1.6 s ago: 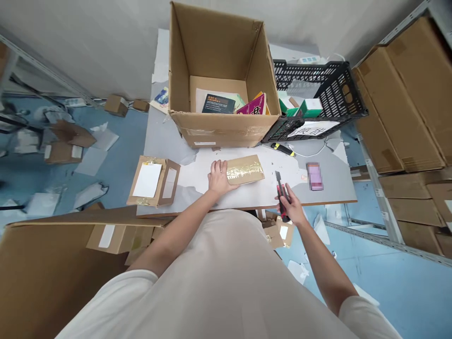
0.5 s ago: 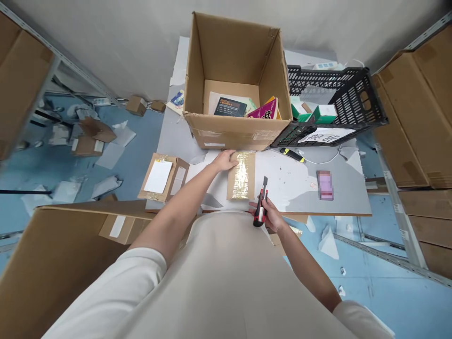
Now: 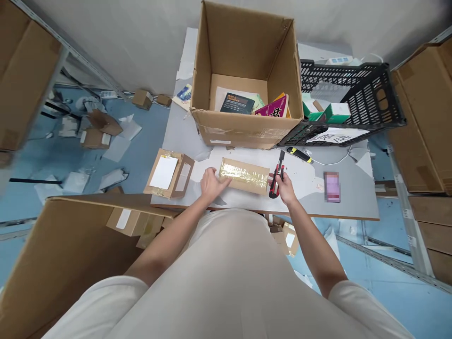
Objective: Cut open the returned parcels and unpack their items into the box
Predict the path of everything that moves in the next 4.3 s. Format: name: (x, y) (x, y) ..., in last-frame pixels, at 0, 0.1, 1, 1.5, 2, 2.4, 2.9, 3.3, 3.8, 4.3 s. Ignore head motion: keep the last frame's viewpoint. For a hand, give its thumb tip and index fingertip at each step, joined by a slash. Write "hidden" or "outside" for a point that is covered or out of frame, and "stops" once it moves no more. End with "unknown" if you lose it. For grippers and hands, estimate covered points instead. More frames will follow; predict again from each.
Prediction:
small taped cardboard parcel: (244, 176) (244, 176) (248, 175) (248, 174) (247, 176) (245, 175) (246, 185) (246, 186) (250, 182) (251, 175)
red and black utility knife: (277, 176) (280, 180) (282, 193) (281, 202) (288, 204) (274, 188) (274, 179) (277, 197) (281, 182) (280, 165)
left hand: (229, 178)/(219, 171) (232, 179)/(225, 162) (239, 189)/(239, 159) (239, 187)/(237, 158) (238, 191)/(232, 156) (228, 184)/(225, 175) (227, 179)/(226, 182) (222, 197)/(222, 187) (227, 186)/(226, 184) (241, 190)/(244, 184)
right hand: (277, 175)/(276, 174) (277, 179)/(277, 178) (277, 194)/(275, 181) (278, 202)/(277, 188) (284, 204)/(285, 194) (265, 190)/(271, 188) (267, 180)/(271, 183) (269, 200)/(272, 195) (272, 184)/(277, 186) (274, 172)/(277, 174)

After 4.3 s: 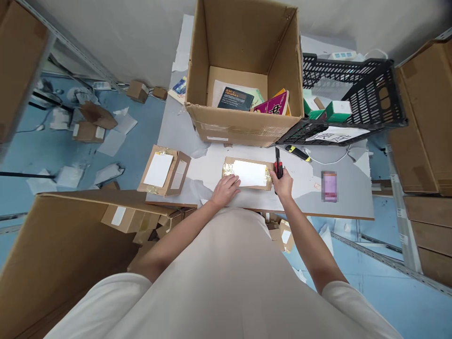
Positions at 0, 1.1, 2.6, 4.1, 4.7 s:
red and black utility knife: (278, 165) (247, 172) (285, 192) (294, 195) (265, 174)
left hand: (238, 189)/(241, 183) (237, 185)/(241, 181) (240, 191)/(239, 159) (242, 189)/(239, 157) (232, 191)/(232, 180)
right hand: (272, 171)/(275, 173) (250, 175)/(234, 168) (282, 192)/(283, 180) (291, 195)/(294, 185) (259, 173)/(264, 169)

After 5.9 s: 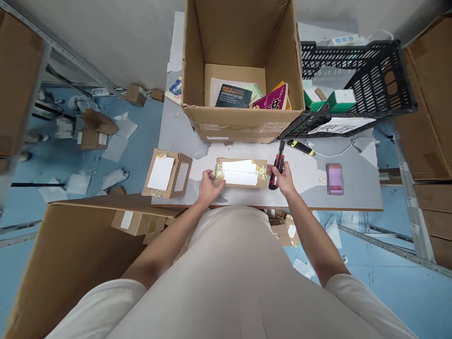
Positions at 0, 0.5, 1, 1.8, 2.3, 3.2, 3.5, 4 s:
red and black utility knife: (277, 167) (279, 184) (282, 185) (278, 179) (280, 189) (286, 179) (284, 180) (276, 186)
left hand: (223, 181)/(214, 169) (239, 190)/(233, 160) (239, 188)/(233, 160) (239, 187)/(233, 159) (240, 186)/(233, 160) (235, 184)/(237, 174) (233, 188)/(239, 181) (234, 189)/(238, 182)
right hand: (273, 166)/(278, 165) (275, 187)/(276, 177) (278, 190)/(275, 178) (275, 182)/(274, 169) (277, 193)/(274, 180) (281, 186)/(287, 175) (269, 175)/(275, 160) (247, 163)/(247, 158)

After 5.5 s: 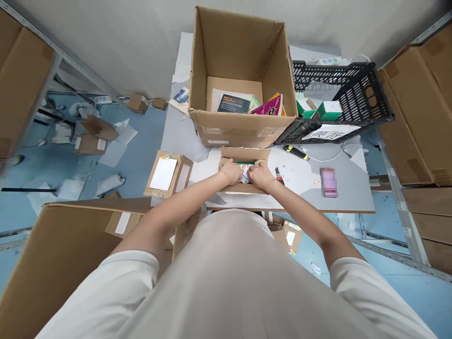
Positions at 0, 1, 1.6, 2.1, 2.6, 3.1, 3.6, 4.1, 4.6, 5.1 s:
small taped cardboard parcel: (244, 171) (244, 173) (243, 173) (243, 171) (242, 173) (241, 174) (243, 159) (249, 158) stops
green and white product carton: (244, 169) (244, 169) (244, 169) (240, 171) (243, 171) (246, 167) (273, 172) (253, 190) (257, 190) (257, 191)
left hand: (241, 181)/(238, 177) (231, 192)/(222, 163) (222, 183)/(221, 170) (233, 192)/(220, 164) unknown
right hand: (251, 178)/(250, 175) (268, 183)/(267, 169) (268, 182)/(268, 170) (257, 171)/(254, 168) (258, 180)/(255, 162) (246, 176)/(245, 155) (281, 188)/(281, 154) (254, 200)/(247, 179) (268, 193)/(283, 173) (271, 194)/(262, 192)

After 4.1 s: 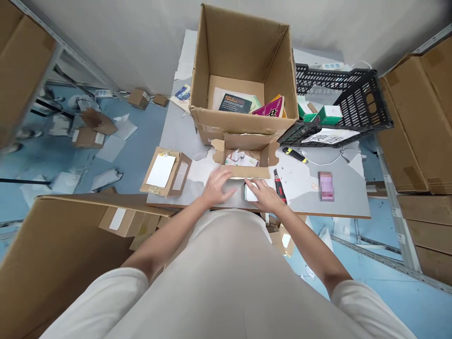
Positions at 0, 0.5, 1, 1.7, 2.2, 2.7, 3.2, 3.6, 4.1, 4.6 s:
green and white product carton: (251, 191) (254, 190) (254, 192) (256, 192) (251, 193) (251, 191) (264, 192) (270, 193) stops
pink bottle with silver lid: hidden (253, 193) (253, 193) (255, 192) (253, 191) (267, 186) (279, 159) (282, 158) (275, 159) (278, 156)
left hand: (238, 190)/(236, 174) (252, 203)/(250, 180) (252, 203)/(250, 183) (260, 204)/(254, 179) (259, 202)/(252, 183) (260, 201)/(253, 179) (266, 200)/(239, 168) (255, 192)/(261, 177) (263, 190)/(257, 174) (256, 184)/(258, 170)
right hand: (252, 201)/(245, 180) (266, 195)/(281, 176) (268, 196)/(259, 194) (261, 197)/(254, 186) (258, 197)/(249, 187) (281, 192)/(269, 177) (296, 152)/(296, 125) (329, 135)/(306, 110) (299, 126)/(291, 125) (307, 128)/(297, 121)

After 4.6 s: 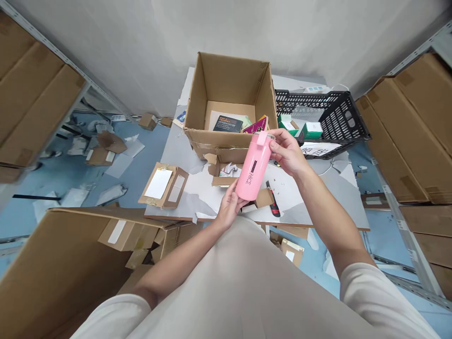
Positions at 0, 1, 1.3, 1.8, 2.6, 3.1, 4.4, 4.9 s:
small taped cardboard parcel: (226, 169) (226, 169) (226, 169) (226, 169) (226, 169) (226, 169) (226, 169) (235, 166)
green and white product carton: (254, 202) (254, 202) (254, 202) (244, 206) (245, 204) (247, 202) (245, 203) (251, 202)
pink bottle with silver lid: (254, 167) (252, 168) (255, 172) (265, 197) (244, 204) (247, 204) hidden hidden
left hand: (236, 192)/(242, 181) (234, 192)/(237, 182) (235, 194)/(242, 184) (251, 219)/(246, 192) (249, 213)/(241, 190) (249, 214)/(246, 194) (240, 216)/(240, 192) (222, 188)/(230, 181)
right hand: (271, 143)/(266, 137) (271, 150)/(268, 137) (275, 156)/(269, 142) (278, 200)/(284, 183) (244, 210)/(246, 199) (276, 214)/(283, 202) (249, 214)/(245, 201) (255, 213)/(252, 201)

